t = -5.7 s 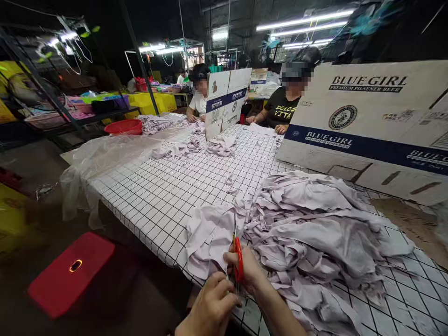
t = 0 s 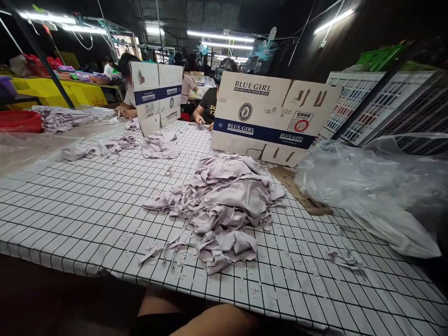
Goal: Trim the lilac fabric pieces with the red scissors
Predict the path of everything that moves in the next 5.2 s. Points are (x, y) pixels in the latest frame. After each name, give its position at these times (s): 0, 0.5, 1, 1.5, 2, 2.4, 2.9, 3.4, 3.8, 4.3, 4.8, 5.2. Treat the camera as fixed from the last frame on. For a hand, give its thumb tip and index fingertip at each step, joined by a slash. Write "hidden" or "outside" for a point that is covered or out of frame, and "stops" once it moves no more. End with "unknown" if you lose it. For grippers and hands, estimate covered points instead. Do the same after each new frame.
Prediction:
red and yellow scissors: hidden hidden (252, 247) (344, 234) (300, 186) (270, 240) (244, 251) (246, 246) (246, 241) (248, 262) (244, 263) (243, 265)
lilac fabric piece: (227, 247) (227, 247) (223, 248) (239, 244) (223, 214) (228, 205) (227, 206) (226, 203) (225, 199) (228, 201) stops

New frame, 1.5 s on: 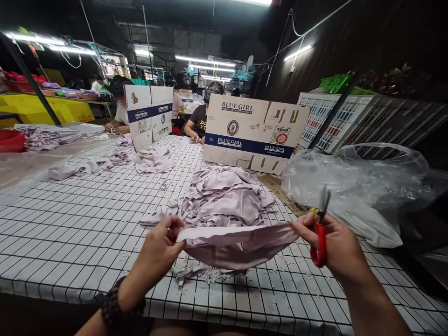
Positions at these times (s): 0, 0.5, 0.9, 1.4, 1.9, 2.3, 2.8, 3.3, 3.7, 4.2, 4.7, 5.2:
red and yellow scissors: (321, 229) (284, 192) (264, 243) (242, 256) (243, 251) (243, 246) (246, 266) (243, 268) (242, 270) (242, 269) (241, 268) (235, 253)
lilac fabric piece: (238, 245) (223, 220) (225, 216) (222, 218) stops
left hand: (188, 239)/(185, 230) (192, 184)/(190, 184) (209, 244)/(202, 253) (217, 257)/(211, 265) (224, 250)/(229, 262) (225, 245)/(232, 257) (226, 247)/(228, 261) (225, 249)/(226, 264) (225, 248)/(226, 263) (225, 246)/(226, 261) (224, 245)/(224, 259) (213, 237)/(218, 246)
right hand: (291, 222)/(306, 224) (261, 190)/(273, 195) (246, 244)/(256, 247) (225, 259)/(234, 262) (227, 248)/(234, 250) (226, 246)/(235, 249) (235, 273)/(246, 271) (234, 273)/(244, 273) (233, 270)/(244, 276) (235, 267)/(246, 276) (233, 266)/(244, 278) (232, 252)/(239, 247)

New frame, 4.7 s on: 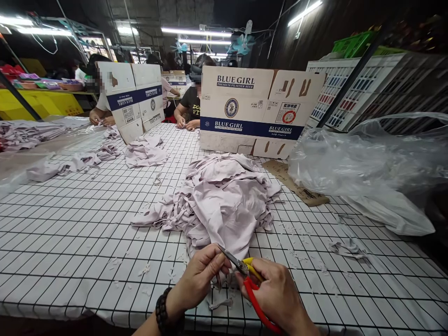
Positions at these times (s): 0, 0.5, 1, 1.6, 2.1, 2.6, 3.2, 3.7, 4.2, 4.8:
red and yellow scissors: (249, 275) (241, 255) (267, 222) (238, 254) (237, 281) (219, 262) (232, 278) stops
lilac fabric piece: (226, 213) (225, 214) (200, 273) (183, 277) (175, 274) (179, 272) (173, 265) stops
left hand: (226, 255)/(228, 269) (212, 245)/(220, 255) (120, 229)/(128, 228) (176, 259)/(187, 280) (198, 274)/(208, 276) (192, 268)/(199, 274) (203, 266)/(208, 279) (206, 267)/(205, 284) stops
right hand: (239, 273)/(252, 288) (237, 254)/(245, 247) (251, 221)/(257, 209) (211, 260)/(224, 255) (217, 282)/(221, 269) (201, 258)/(208, 252) (221, 291)/(232, 283) (219, 288)/(231, 282) (219, 283)/(236, 288) (219, 280)/(241, 291)

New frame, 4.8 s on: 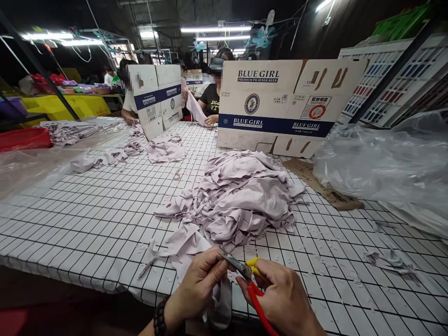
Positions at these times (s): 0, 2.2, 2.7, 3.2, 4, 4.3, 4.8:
red and yellow scissors: (251, 277) hidden hidden hidden (311, 255) (317, 260) (314, 281)
lilac fabric piece: hidden (255, 199) (261, 196) (275, 212) (269, 227) stops
left hand: (228, 261)/(229, 277) (215, 205)/(211, 203) (238, 193)/(235, 194) (248, 278)/(241, 284) (281, 274)/(279, 278) (293, 276)/(282, 270) (280, 269)/(284, 284)

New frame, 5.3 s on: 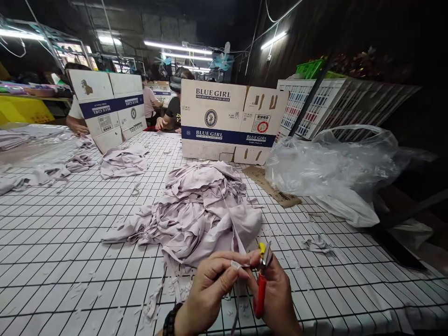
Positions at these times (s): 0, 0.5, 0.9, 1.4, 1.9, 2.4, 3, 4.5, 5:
red and yellow scissors: (262, 274) (269, 292) (260, 294) (258, 294) (258, 293) (279, 267) hidden (272, 289) (236, 266)
lilac fabric piece: (231, 231) (237, 229) (238, 230) (237, 231) (237, 231) (236, 230) (223, 252) (213, 262) (195, 262)
left hand: (235, 267)/(247, 278) (236, 267)/(242, 282) (238, 277)/(241, 290) (236, 275)/(239, 291) (237, 271)/(242, 289) (235, 271)/(240, 290) (213, 281)/(220, 298) (215, 257)/(217, 255) (220, 276)/(226, 291)
right hand: (240, 267)/(251, 266) (255, 299)/(265, 295) (251, 299)/(260, 297) (252, 296)/(266, 304) (253, 291)/(270, 307) (258, 263)/(270, 275) unknown

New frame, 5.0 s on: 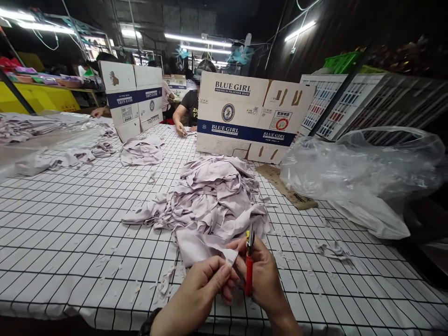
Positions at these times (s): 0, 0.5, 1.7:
red and yellow scissors: (249, 259) hidden (253, 288)

